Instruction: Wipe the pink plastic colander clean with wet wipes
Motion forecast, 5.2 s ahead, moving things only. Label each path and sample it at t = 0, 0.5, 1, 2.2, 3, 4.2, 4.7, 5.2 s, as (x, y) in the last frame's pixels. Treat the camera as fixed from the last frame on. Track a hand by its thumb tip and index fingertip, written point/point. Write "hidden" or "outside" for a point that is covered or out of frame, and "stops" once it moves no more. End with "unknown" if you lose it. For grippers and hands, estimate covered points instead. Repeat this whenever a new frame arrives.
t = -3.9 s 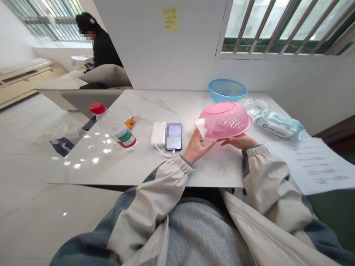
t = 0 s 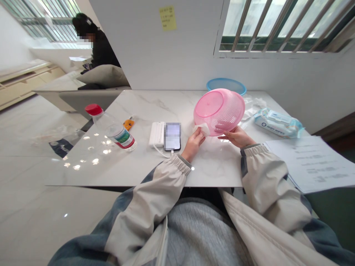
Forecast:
pink plastic colander: (220, 112) (225, 112) (225, 111) (216, 114) (213, 119) stops
white wet wipe: (202, 129) (204, 132) (202, 134) (206, 125) (210, 124) (211, 125) (213, 128) (208, 127)
left hand: (204, 132)/(205, 126) (206, 132)/(207, 131) (206, 135)/(202, 130) (210, 139)/(207, 122) (210, 136)/(205, 118) (206, 136)/(203, 120) (207, 137)/(206, 123) (210, 136)/(201, 121)
right hand: (223, 132)/(219, 126) (219, 140)/(215, 130) (218, 141)/(213, 131) (209, 149)/(203, 129) (206, 146)/(204, 128) (221, 124)/(211, 121) (242, 117)/(225, 110) (237, 118)/(230, 118)

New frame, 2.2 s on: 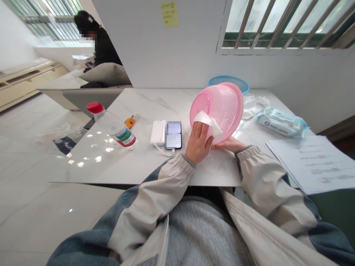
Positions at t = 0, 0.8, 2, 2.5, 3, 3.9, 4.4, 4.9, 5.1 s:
pink plastic colander: (218, 112) (215, 117) (215, 115) (215, 114) (215, 114) (211, 109) (211, 107) (205, 107) (204, 107)
white wet wipe: (207, 123) (212, 123) (212, 124) (215, 126) (210, 126) (198, 126) (197, 128) stops
left hand: (212, 138)/(209, 121) (212, 135)/(207, 117) (208, 134)/(205, 119) (208, 135)/(208, 121) (212, 135)/(203, 120) (215, 138)/(194, 117) (213, 136)/(196, 123) (210, 134)/(192, 122) (210, 134)/(192, 123)
right hand: (211, 148)/(204, 128) (208, 145)/(206, 127) (223, 123)/(213, 120) (245, 116)/(228, 109) (239, 116)/(233, 117) (221, 133)/(213, 135) (210, 142)/(207, 135) (211, 140)/(206, 131) (212, 140)/(207, 129)

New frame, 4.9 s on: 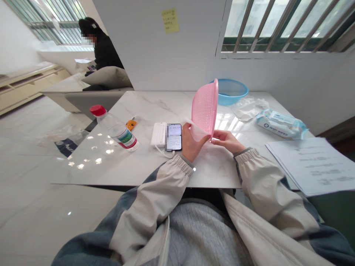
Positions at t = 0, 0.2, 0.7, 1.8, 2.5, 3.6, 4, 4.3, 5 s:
pink plastic colander: (205, 109) (203, 109) (206, 109) (218, 117) (224, 125) (219, 126) (219, 125) (220, 124) (222, 130)
white wet wipe: (196, 131) (195, 131) (196, 130) (194, 127) (204, 127) (205, 127) (205, 127) (205, 126) (212, 130)
left hand: (210, 136)/(192, 124) (209, 136)/(192, 125) (209, 135)/(194, 125) (214, 141)/(199, 120) (208, 137)/(203, 120) unknown
right hand: (211, 142)/(206, 133) (212, 142)/(207, 131) (210, 143)/(205, 139) (209, 143)/(204, 139) (203, 153)/(196, 136) (198, 151)/(194, 141) (199, 151)/(194, 140) (238, 124)/(224, 120) (239, 120)/(241, 124)

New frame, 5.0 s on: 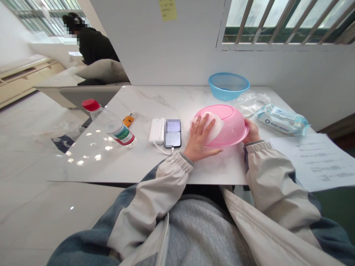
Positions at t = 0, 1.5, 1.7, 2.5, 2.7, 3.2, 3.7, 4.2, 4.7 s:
pink plastic colander: (221, 126) (214, 118) (215, 118) (218, 122) (218, 123) (216, 120) stops
white wet wipe: (211, 126) (196, 121) (196, 121) (199, 121) hidden hidden hidden (194, 119) (195, 119)
left hand: (221, 149)/(214, 119) (209, 132)/(195, 114) (210, 133)/(195, 114) (208, 129)/(199, 114) unknown
right hand: (239, 115)/(241, 120) (236, 114)/(237, 105) (238, 114)/(239, 104) (242, 112)/(236, 108) (242, 112)/(236, 107) (241, 113)/(240, 103) (241, 114)/(232, 110) (238, 118)/(232, 113) (233, 124)/(228, 119)

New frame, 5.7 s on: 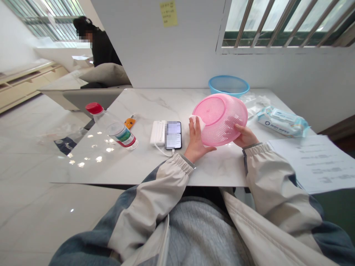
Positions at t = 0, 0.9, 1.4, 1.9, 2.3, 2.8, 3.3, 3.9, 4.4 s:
pink plastic colander: (220, 120) (219, 119) (221, 120) (221, 120) (223, 126) (223, 124) (223, 125) (218, 117) (215, 111)
white wet wipe: (197, 122) (201, 122) (203, 119) (203, 119) (210, 122) (204, 123) (205, 123) (199, 118) (194, 127)
left hand: (219, 150)/(196, 116) (215, 142)/(203, 118) (207, 140)/(204, 120) (206, 142)/(205, 121) (208, 144)/(210, 123) (203, 143)/(208, 120) (205, 142)/(208, 120) (215, 142)/(201, 118) (198, 126)/(194, 117)
right hand: (233, 125)/(228, 119) (218, 140)/(210, 128) (220, 139)/(212, 127) (239, 120)/(226, 114) (249, 113)/(241, 114) (247, 115)/(244, 114) (247, 117)/(247, 115) (239, 117)/(239, 110) (228, 123)/(226, 119)

